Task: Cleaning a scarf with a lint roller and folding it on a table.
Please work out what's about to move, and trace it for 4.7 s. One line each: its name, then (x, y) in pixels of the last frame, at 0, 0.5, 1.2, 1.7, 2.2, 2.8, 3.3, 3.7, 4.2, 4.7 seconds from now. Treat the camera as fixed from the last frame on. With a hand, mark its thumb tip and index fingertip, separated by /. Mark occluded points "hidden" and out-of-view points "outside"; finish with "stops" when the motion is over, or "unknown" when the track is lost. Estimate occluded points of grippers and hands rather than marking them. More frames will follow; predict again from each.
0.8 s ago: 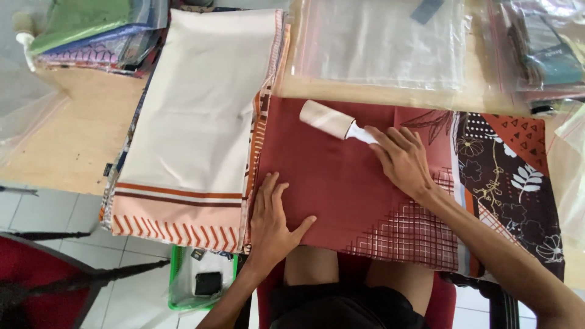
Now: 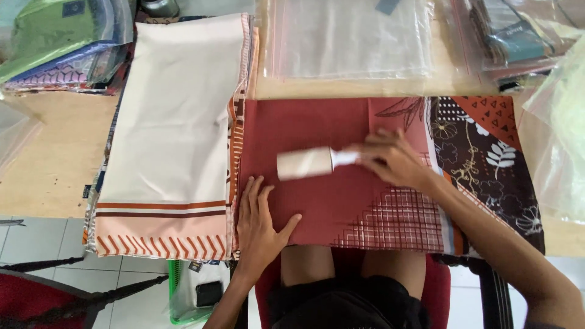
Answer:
white-handled lint roller: (320, 161) (338, 179) (438, 185) (526, 208) (506, 211) (439, 134) (406, 138) (481, 131) (502, 137) (483, 141)
left hand: (300, 213)/(274, 188) (290, 200)/(277, 172) (303, 205)/(285, 167) (301, 204)/(284, 167) (302, 204)/(286, 163) (352, 138)/(352, 103) stops
right hand: (356, 160)/(345, 149) (372, 223)/(349, 212) (442, 252)/(425, 235) (501, 259)/(490, 250) (497, 265)/(487, 246) (443, 181)/(433, 173) (420, 185)/(408, 178) (467, 182)/(458, 173) (477, 181)/(470, 175) (472, 184)/(465, 181)

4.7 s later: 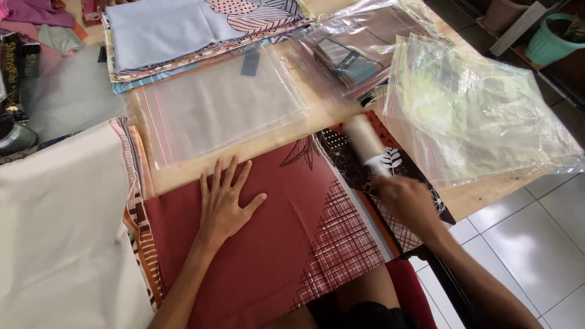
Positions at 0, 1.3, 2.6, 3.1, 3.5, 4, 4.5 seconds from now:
white-handled lint roller: (370, 151) (403, 170) (402, 204) (429, 199) (379, 216) (339, 238) (427, 202)
right hand: (381, 188)/(374, 187) (407, 216)/(396, 208) (419, 258)/(402, 252) (440, 252)/(429, 237) (413, 260)/(393, 254) (380, 297)/(374, 294) (432, 253)/(421, 242)

